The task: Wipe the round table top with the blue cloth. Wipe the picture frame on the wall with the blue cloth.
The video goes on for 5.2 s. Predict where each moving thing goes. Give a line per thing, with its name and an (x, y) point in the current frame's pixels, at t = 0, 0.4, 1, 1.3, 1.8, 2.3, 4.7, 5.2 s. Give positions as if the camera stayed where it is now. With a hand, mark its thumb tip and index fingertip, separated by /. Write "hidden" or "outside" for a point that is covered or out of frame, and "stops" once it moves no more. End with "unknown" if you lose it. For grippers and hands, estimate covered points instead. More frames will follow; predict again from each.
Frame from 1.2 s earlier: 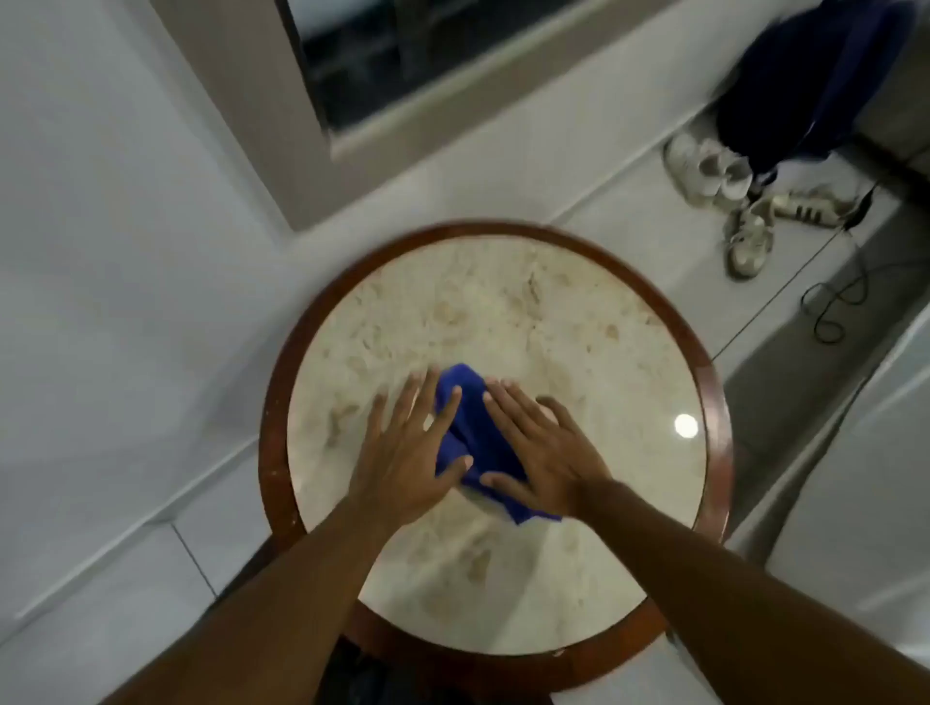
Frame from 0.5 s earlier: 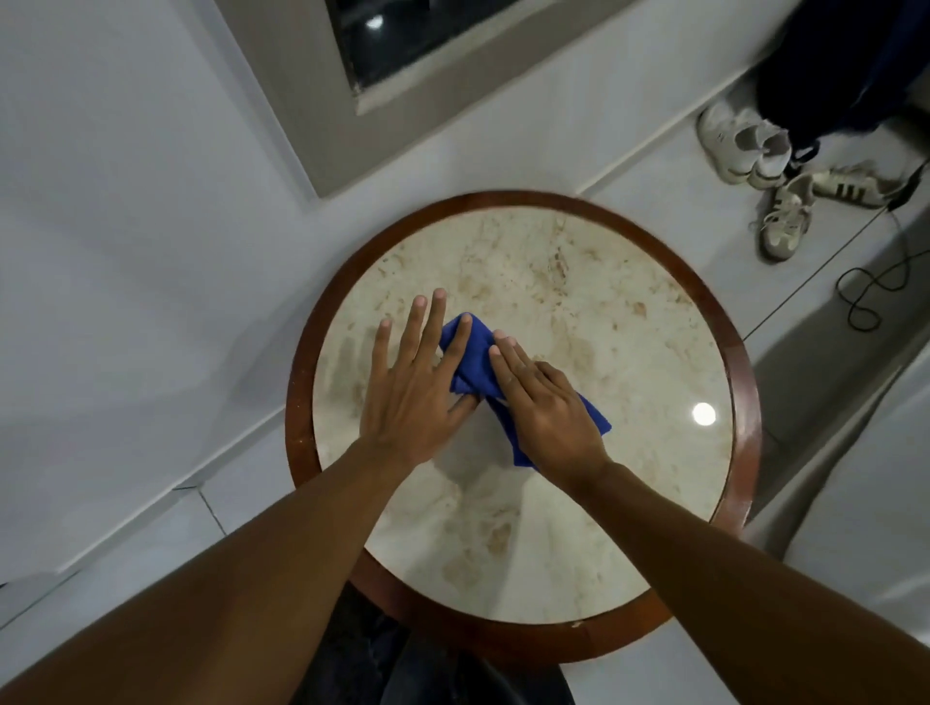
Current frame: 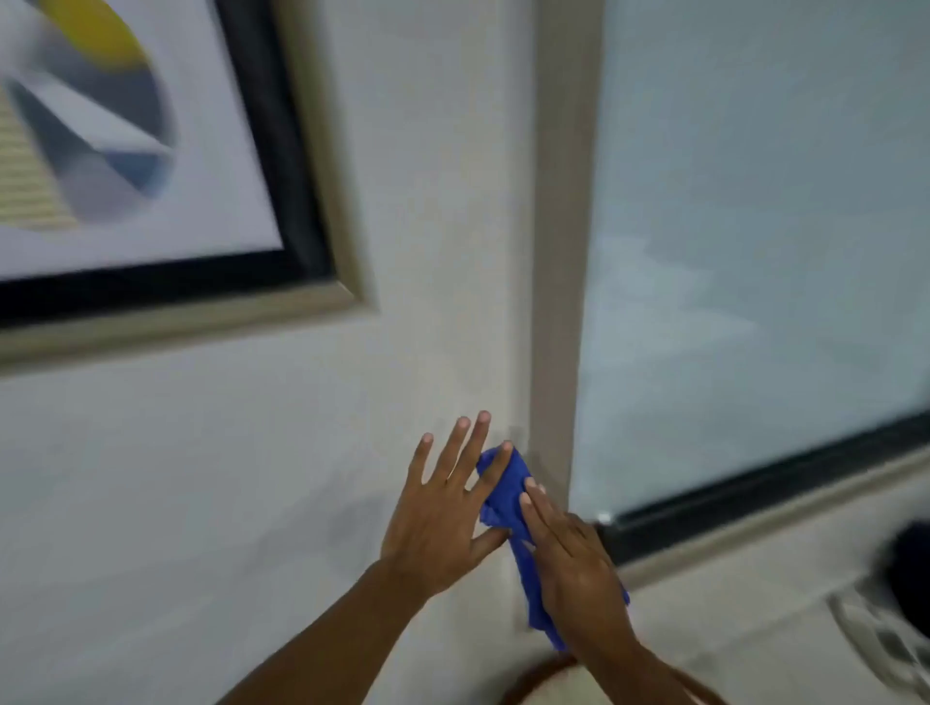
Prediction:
blue cloth: (529, 535) (293, 154) (256, 85) outside (235, 62) (270, 175) hidden outside
left hand: (519, 520)/(502, 441) (239, 161)/(182, 37) (174, 137)/(145, 48) (184, 153)/(146, 48) (177, 158)/(135, 45) (182, 158)/(135, 43) (191, 166)/(149, 65) (194, 174)/(150, 67)
right hand: (521, 548)/(527, 496) (298, 168)/(311, 117) (194, 86)/(249, 3) outside (182, 58)/outside (266, 119)/(302, 134) unknown

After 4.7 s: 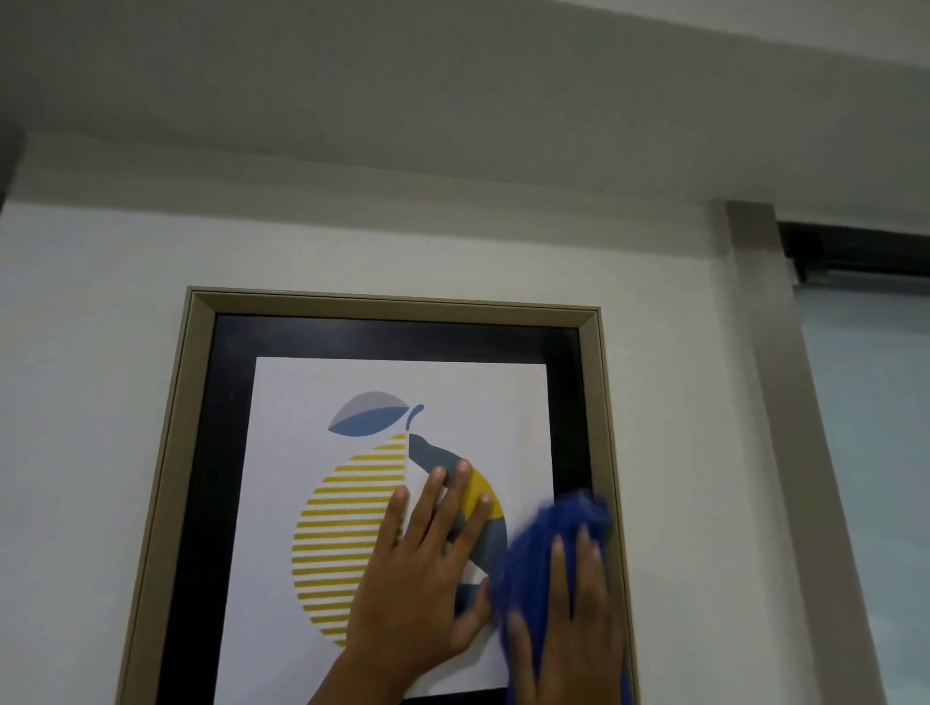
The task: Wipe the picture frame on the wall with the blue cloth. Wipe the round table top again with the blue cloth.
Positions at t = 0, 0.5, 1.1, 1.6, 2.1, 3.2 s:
blue cloth: hidden (540, 391) (542, 464) (563, 610) (554, 455) hidden

